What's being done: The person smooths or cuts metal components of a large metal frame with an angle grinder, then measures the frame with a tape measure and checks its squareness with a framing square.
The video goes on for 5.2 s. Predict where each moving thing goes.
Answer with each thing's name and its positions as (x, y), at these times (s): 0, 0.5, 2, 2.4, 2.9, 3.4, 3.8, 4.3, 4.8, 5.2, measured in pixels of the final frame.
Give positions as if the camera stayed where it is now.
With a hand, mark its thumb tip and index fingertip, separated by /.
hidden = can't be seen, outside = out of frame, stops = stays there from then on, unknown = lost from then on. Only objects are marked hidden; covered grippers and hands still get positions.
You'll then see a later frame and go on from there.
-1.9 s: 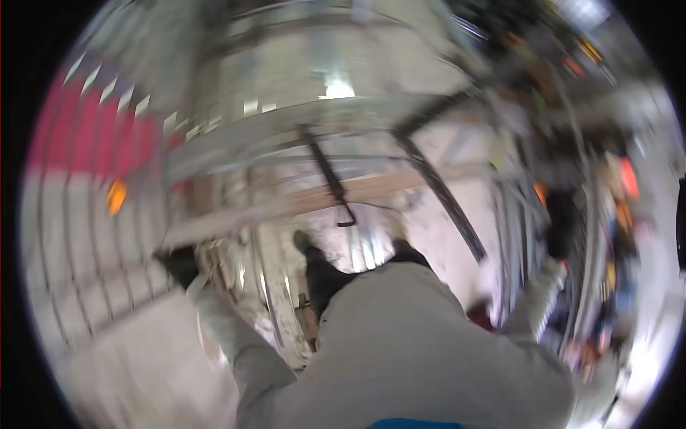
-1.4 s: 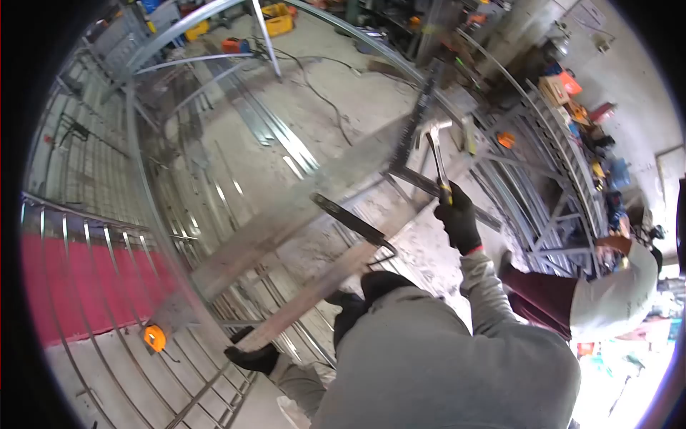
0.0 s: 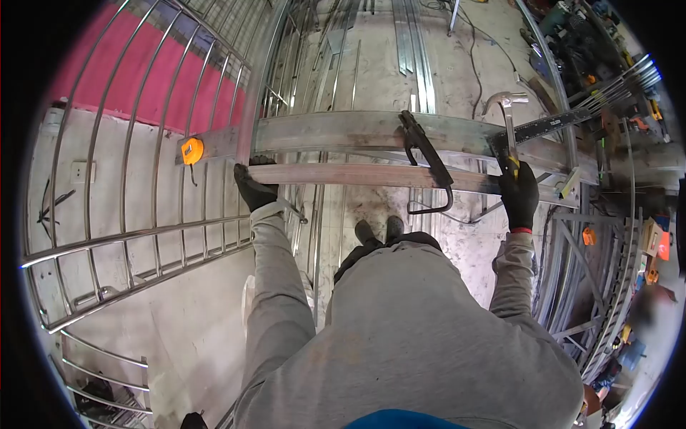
claw hammer: (510, 139) (503, 109) (211, 154) (221, 138) (184, 172) (278, 198) (565, 175) (576, 182) (571, 183) (560, 181)
metal tube frame: (386, 176) (364, 177) (327, 184) (324, 190) (414, 181) (414, 181) (414, 181) (442, 184) stops
left hand: (233, 167)/(252, 162) (235, 200)/(246, 196) (226, 145)/(230, 140) (225, 127)/(231, 117) (196, 185)/(195, 179) (271, 218)/(272, 218) (164, 175)/(180, 143) (333, 158)/(338, 144) (324, 181)/(323, 166) (301, 189)/(305, 179)
right hand: (505, 174)/(511, 162) (499, 162)/(500, 146) (233, 101)/(249, 93) (232, 101)/(246, 93) (218, 107)/(212, 90) (271, 203)/(287, 169) (578, 256)/(574, 239) (570, 213)/(567, 205) (572, 207)/(557, 211) (559, 201)/(543, 214)

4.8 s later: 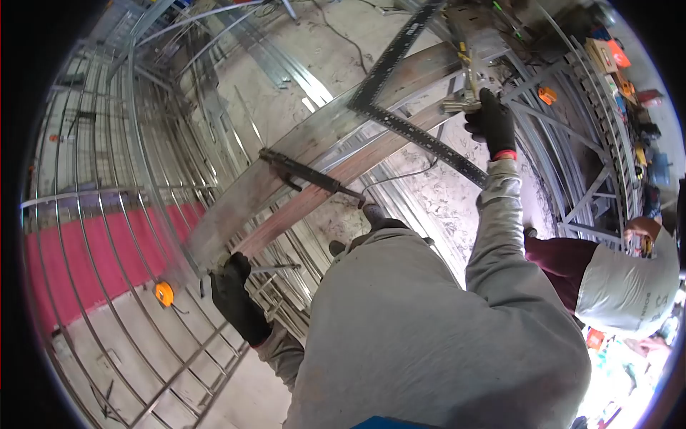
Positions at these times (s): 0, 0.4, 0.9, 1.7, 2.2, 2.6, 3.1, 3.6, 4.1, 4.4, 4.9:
claw hammer: (465, 66) (453, 76) stops
metal tube frame: (338, 180) (338, 178) (285, 217) (254, 235) (275, 219) (339, 181) (307, 201) (294, 200) (276, 204) (264, 212) (276, 219)
left hand: (226, 270)/(224, 254) (228, 278)/(229, 266) (209, 324)/(213, 314) (190, 292)/(196, 280) (200, 276)/(209, 273) (196, 282)/(202, 278) (218, 281)/(200, 284) (193, 273)/(205, 278) (192, 301)/(210, 288) (189, 287)/(206, 280) (183, 270)/(180, 265)
right hand: (481, 91)/(471, 105) (463, 96)/(459, 120) (404, 115)/(406, 92) (255, 242)/(236, 237) (259, 238)/(239, 227) (495, 78)/(511, 77) (479, 96)/(485, 88) (472, 84)/(477, 77) (491, 48)/(501, 39) (227, 241)/(199, 220) (236, 246)/(211, 237)

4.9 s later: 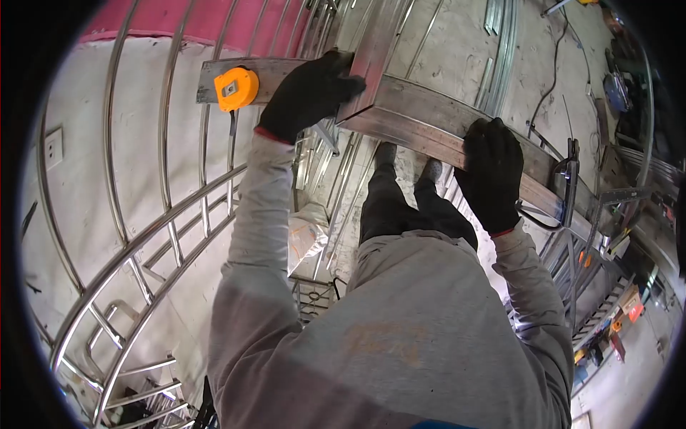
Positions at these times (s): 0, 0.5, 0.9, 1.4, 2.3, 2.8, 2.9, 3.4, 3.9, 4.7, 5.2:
metal tube frame: (466, 154) (460, 157) (501, 171) (514, 177) (450, 147) stops
left hand: (358, 93)/(354, 80) (372, 80)/(354, 65) (339, 81)/(338, 63) (347, 134)/(359, 71) (333, 130)/(346, 67) (331, 128)/(347, 67) (331, 129)/(347, 68) (338, 134)/(348, 69) stops
right hand: (466, 164)/(472, 133) (462, 164)/(474, 131) (465, 161)/(476, 135) (468, 159)/(479, 139) (456, 151)/(456, 125) (456, 154)/(456, 128) (456, 154)/(457, 128) (457, 154)/(460, 125) (442, 155)/(456, 127) (439, 153)/(456, 127) (443, 158)/(454, 128)

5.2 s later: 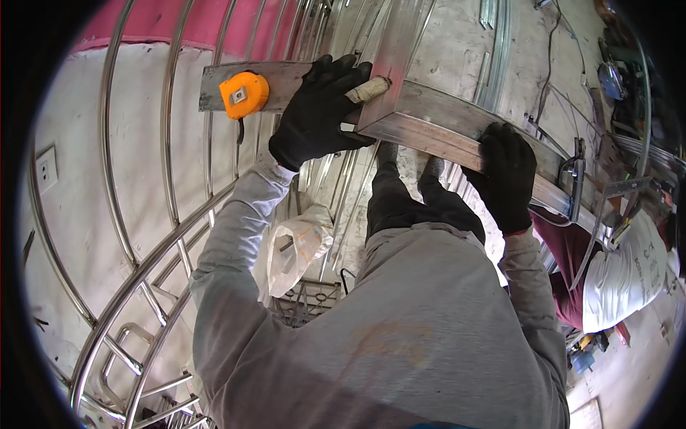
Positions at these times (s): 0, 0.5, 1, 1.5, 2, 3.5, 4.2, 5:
claw hammer: (623, 237) (623, 237) (623, 237) (623, 237) (623, 237) (614, 232) (540, 278) (220, 343)
metal tube frame: (472, 154) (471, 156) (474, 153) (478, 152) (522, 177) (517, 160) stops
left hand: (369, 139)/(383, 80) (370, 141)/(385, 81) (359, 130)/(381, 82) (363, 132)/(384, 86) (362, 132)/(389, 89) (409, 116)/(413, 89) (496, 278)/(503, 267) (237, 343)/(223, 329)
right hand: (471, 168)/(484, 140) (471, 165)/(487, 140) (468, 167)/(481, 142) (467, 169)/(482, 145) (477, 186)/(504, 153) (601, 229)/(612, 220) (643, 261)/(653, 264) (532, 358)/(556, 327)

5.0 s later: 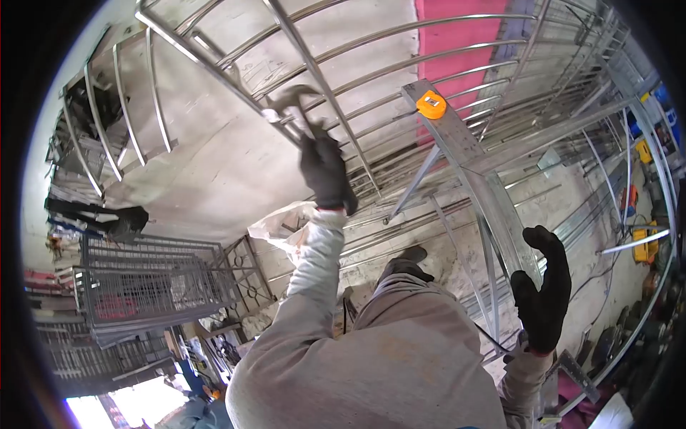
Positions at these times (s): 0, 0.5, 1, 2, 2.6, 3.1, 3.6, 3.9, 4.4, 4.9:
claw hammer: (305, 127) (322, 119) (329, 109) (383, 110) (383, 110) (383, 110) (383, 110) (383, 110) hidden hidden
orange tape measure: (431, 104) (431, 104) (431, 104) (426, 92) (561, 267) (619, 290) (555, 134) (499, 92) (505, 92) (569, 167)
left hand: (319, 137)/(323, 126) (317, 94)/(304, 98) (320, 92)/(309, 96) (439, 98)/(432, 89) (535, 268)/(570, 264) (608, 269)/(628, 265) (552, 141)/(548, 139) (514, 105)/(510, 105) (511, 103)/(510, 103) (569, 181)/(572, 184)
right hand: (513, 276)/(537, 233) (507, 301)/(525, 283) (533, 337)/(544, 331) (550, 330)/(565, 323) (568, 296)/(575, 288) (610, 305)/(621, 289) (637, 333)/(650, 331) (607, 375)/(616, 369) (586, 373)/(576, 395) (582, 360)/(575, 381)

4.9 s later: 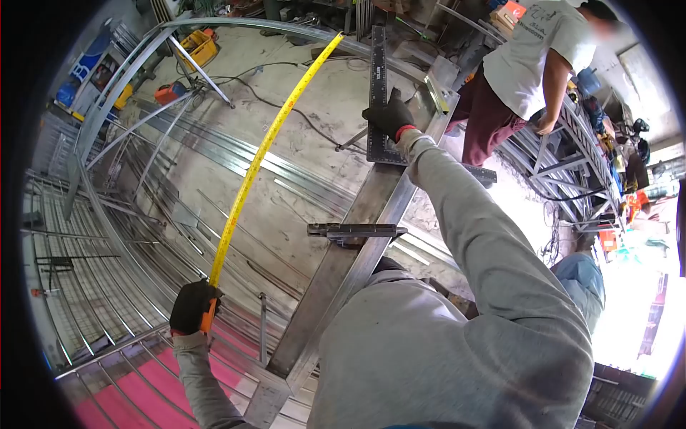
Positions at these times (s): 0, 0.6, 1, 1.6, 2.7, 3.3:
orange tape measure: (206, 312) (237, 290) (248, 309) (240, 332) (221, 375) (229, 376)
black framing square: (379, 150) (426, 101) (418, 102) (423, 95) (411, 104) (408, 105)
left hand: (217, 300)/(215, 295) (248, 278)/(249, 277) (255, 299)/(257, 292) (244, 318)/(242, 313) (222, 364)/(223, 361) (226, 363)/(227, 359)
right hand: (366, 111)/(389, 94) (414, 110)/(424, 100) (412, 121)/(422, 116) (410, 122)/(422, 115) (416, 113)/(420, 110) (414, 113)/(423, 117)

